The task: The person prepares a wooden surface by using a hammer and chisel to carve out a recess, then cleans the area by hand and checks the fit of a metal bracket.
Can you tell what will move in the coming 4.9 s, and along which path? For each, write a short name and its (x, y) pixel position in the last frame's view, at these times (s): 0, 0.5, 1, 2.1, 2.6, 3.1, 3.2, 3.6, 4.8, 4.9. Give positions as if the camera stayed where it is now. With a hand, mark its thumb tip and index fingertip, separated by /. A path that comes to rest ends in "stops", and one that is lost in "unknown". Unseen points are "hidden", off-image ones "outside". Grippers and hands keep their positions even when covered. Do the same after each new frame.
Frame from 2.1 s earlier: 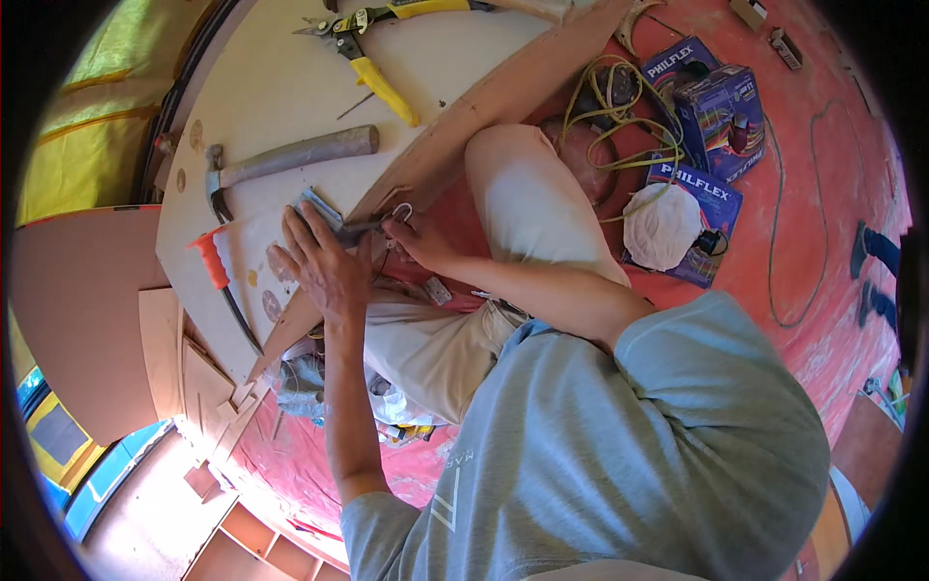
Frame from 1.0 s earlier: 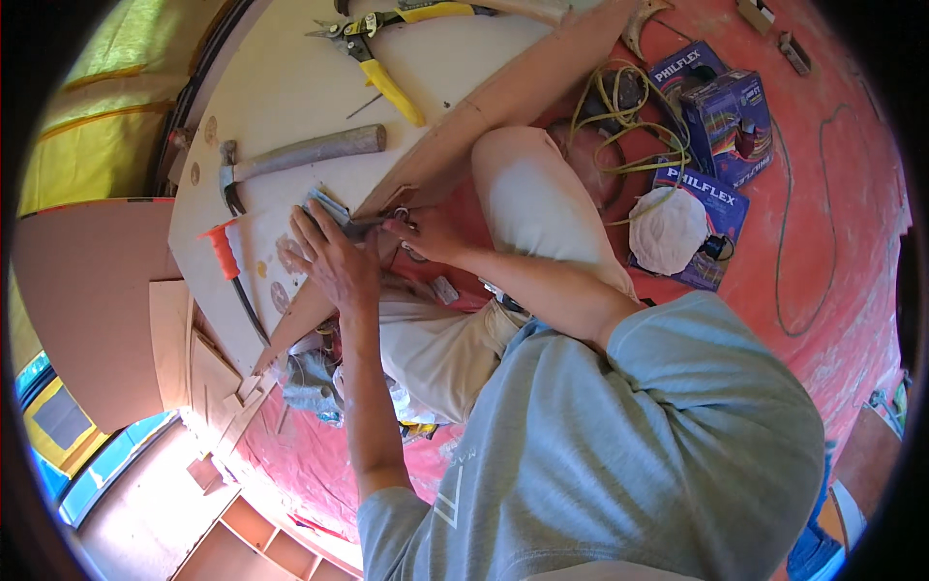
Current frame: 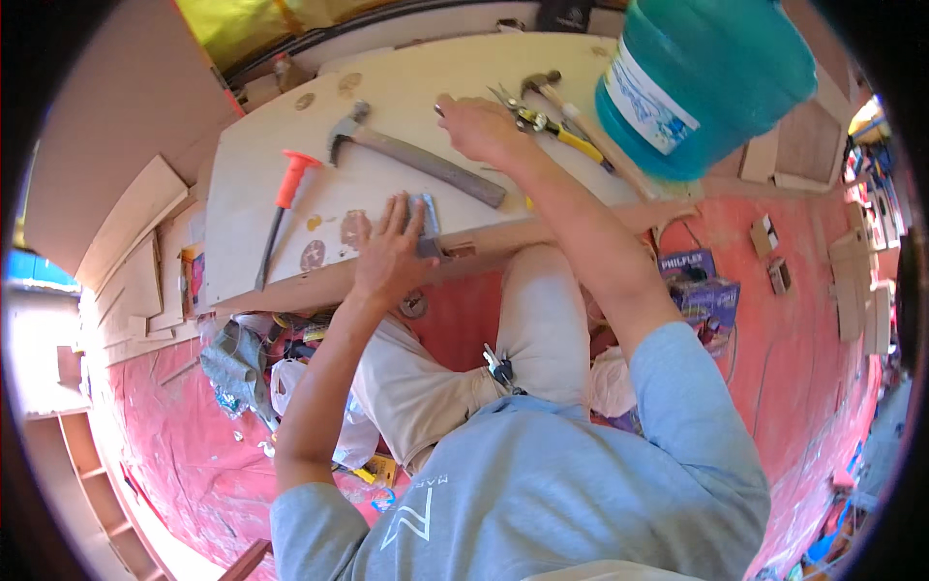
claw hammer with grey wooden handle: (412, 155) (390, 135) (532, 318) (514, 286) (516, 290) (512, 305) (506, 305) (486, 315) (494, 324) (498, 308)
brass padlock with keys: (443, 110) (451, 133) stops
right hand: (439, 129)/(450, 114) (396, 149)/(408, 128) (554, 333)/(524, 302) (527, 301)/(496, 287) (527, 297)/(498, 281) (530, 311)/(497, 297) (525, 314)/(493, 302) (493, 337)/(462, 313) (500, 343)/(484, 308) (509, 327)/(496, 292)

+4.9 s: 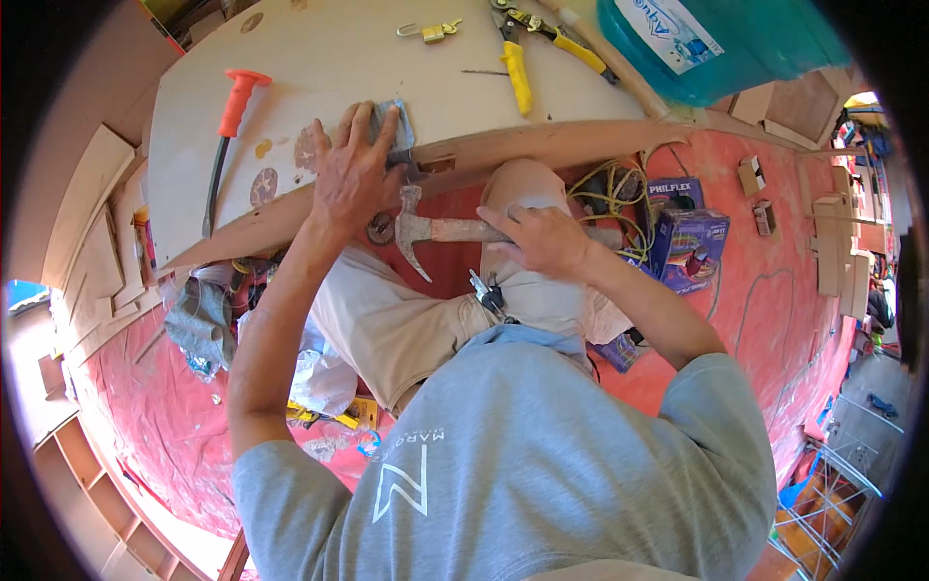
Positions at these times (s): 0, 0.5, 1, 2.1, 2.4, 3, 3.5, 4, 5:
claw hammer with grey wooden handle: (486, 231) (490, 207) (499, 216) (478, 202) (470, 244) (514, 221) (505, 205) (496, 210) (471, 230)
left hand: (394, 166)/(395, 106) (387, 142)/(395, 108) (387, 141)/(397, 105) (384, 142)/(395, 106) (381, 141)/(399, 105) (399, 159)/(400, 107) (398, 161)/(402, 108) (396, 161)/(399, 105) (395, 152)/(401, 110)
right hand: (498, 252)/(483, 212) (506, 222)/(484, 189) (512, 224)/(488, 193) (479, 238)/(458, 209) (474, 256)/(452, 226) (527, 232)/(501, 201) (514, 225)/(497, 194) (506, 223)/(487, 194) (476, 250)/(458, 216)

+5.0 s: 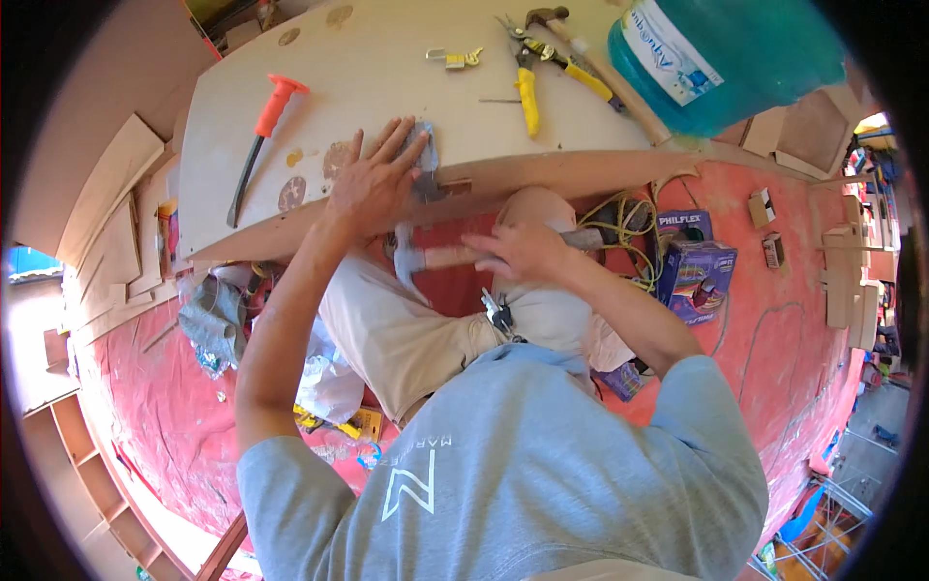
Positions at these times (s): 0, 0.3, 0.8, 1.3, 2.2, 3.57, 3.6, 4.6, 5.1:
claw hammer with grey wooden handle: (482, 253) (557, 216) (520, 154) (508, 169) (502, 161) (414, 92) stops
brass padlock with keys: (454, 60) (454, 60) (454, 60) (454, 60) (454, 60) (449, 247) (444, 246) (404, 218) (398, 225)
grey metal L-shaped bracket: (427, 160) (425, 161) (426, 162) (426, 161) (425, 161) (414, 162) (413, 164) (403, 166) (394, 173)
left hand: (415, 174)/(422, 135) (421, 193)/(419, 134) (417, 191)/(415, 134) (422, 193)/(416, 152) (423, 186)/(413, 152) (405, 192)/(413, 145) (404, 192)/(412, 146) (406, 194)/(408, 145) (403, 194)/(400, 126)
right hand: (486, 272)/(471, 239) (560, 245)/(558, 202) (520, 179)/(518, 138) (498, 181)/(477, 124) (506, 185)/(486, 127) (448, 252)/(439, 251) (440, 249)/(433, 248) (401, 215)/(394, 217) (396, 225)/(392, 224)

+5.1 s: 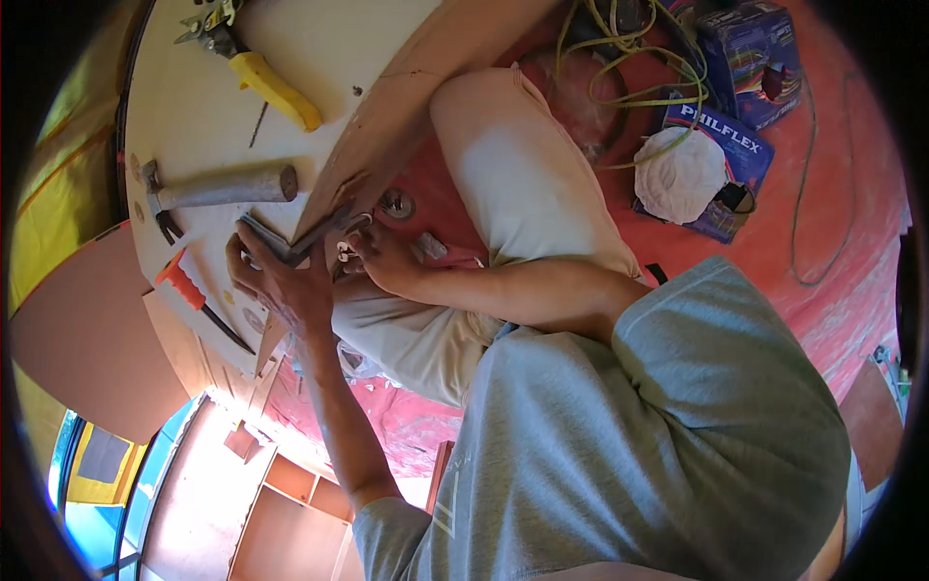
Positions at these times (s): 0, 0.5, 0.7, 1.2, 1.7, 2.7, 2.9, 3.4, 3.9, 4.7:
brass padlock with keys: (353, 234) (352, 233) (349, 236) (350, 239) (355, 241) (361, 229) (362, 236) (373, 233) (369, 233) (364, 236)
grey metal L-shaped bracket: (283, 247) (281, 254) (284, 261) (285, 257) (284, 256) (283, 242) (284, 234) (294, 229) (298, 247) (293, 248)
left hand: (316, 236)/(238, 224) (316, 239)/(233, 236) (318, 241)/(235, 245) (314, 245)/(238, 235) (312, 248)/(241, 237) (306, 246)/(242, 218) (306, 240)/(242, 217) (312, 243)/(248, 220) (313, 259)/(256, 228) (304, 255)/(251, 226)
right hand: (350, 238)/(348, 237) (347, 236)/(346, 237) (345, 239)/(345, 239) (347, 242)/(345, 248) (351, 240)/(348, 243) (360, 228)/(357, 229) (360, 230)/(360, 233) (370, 224)/(369, 229) (364, 234)/(364, 230) (361, 230)/(362, 230)

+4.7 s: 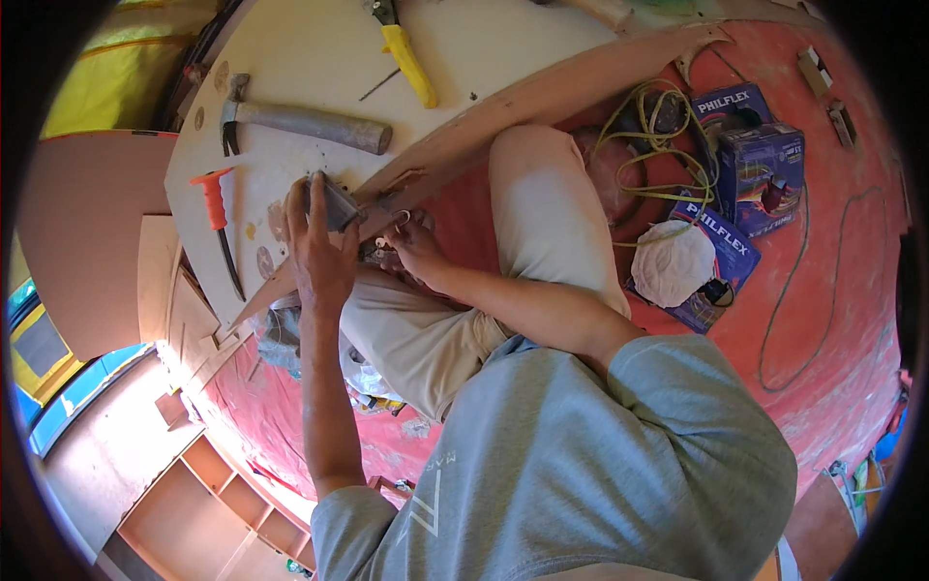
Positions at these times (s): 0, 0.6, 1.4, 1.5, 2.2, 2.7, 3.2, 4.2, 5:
brass padlock with keys: (395, 229) (396, 223) (421, 227) (414, 227) (400, 223) (386, 213) (388, 213) (407, 210) (405, 207)
grey metal L-shaped bracket: (341, 206) (342, 206) (396, 262) (377, 242) (317, 240) (291, 264) (305, 233) (293, 245) (330, 198)
left hand: (345, 219)/(317, 169) (351, 217)/(316, 171) (397, 262)/(385, 250) (387, 264)/(374, 245) (339, 262)/(336, 246) (318, 259)/(316, 249) (334, 239)/(333, 229) (326, 247)/(317, 234) (357, 214)/(352, 214)
right hand: (390, 227)/(390, 228) (389, 226)/(389, 229) (400, 236)/(400, 235) (405, 238)/(407, 235) (401, 221)/(403, 215) (383, 220)/(383, 217) (382, 218)/(391, 206) (388, 220)/(384, 226) (394, 219)/(392, 223)

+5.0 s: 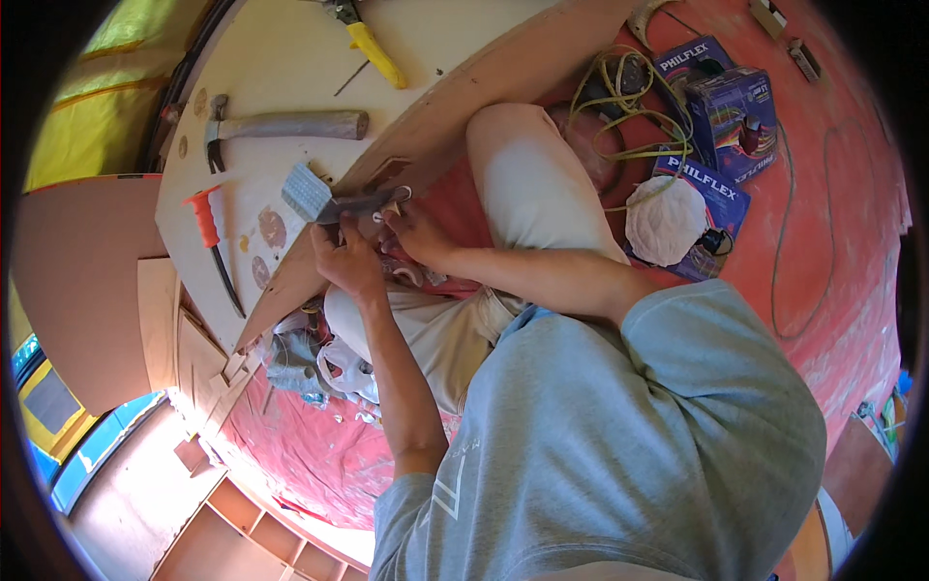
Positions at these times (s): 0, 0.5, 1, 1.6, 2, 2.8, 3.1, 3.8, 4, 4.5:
brass padlock with keys: (392, 205) (391, 205) (385, 201) (382, 197) (382, 200) (373, 202) (374, 207) (381, 207) (379, 202) (371, 208)
right hand: (383, 218)/(382, 222) (387, 214)/(388, 211) (383, 207)/(386, 202) (378, 206)/(385, 196) (380, 213)/(381, 207) (369, 213)/(375, 212) (366, 213)/(371, 213) (374, 219)/(380, 217) (372, 216)/(382, 209) (362, 224)/(375, 212)

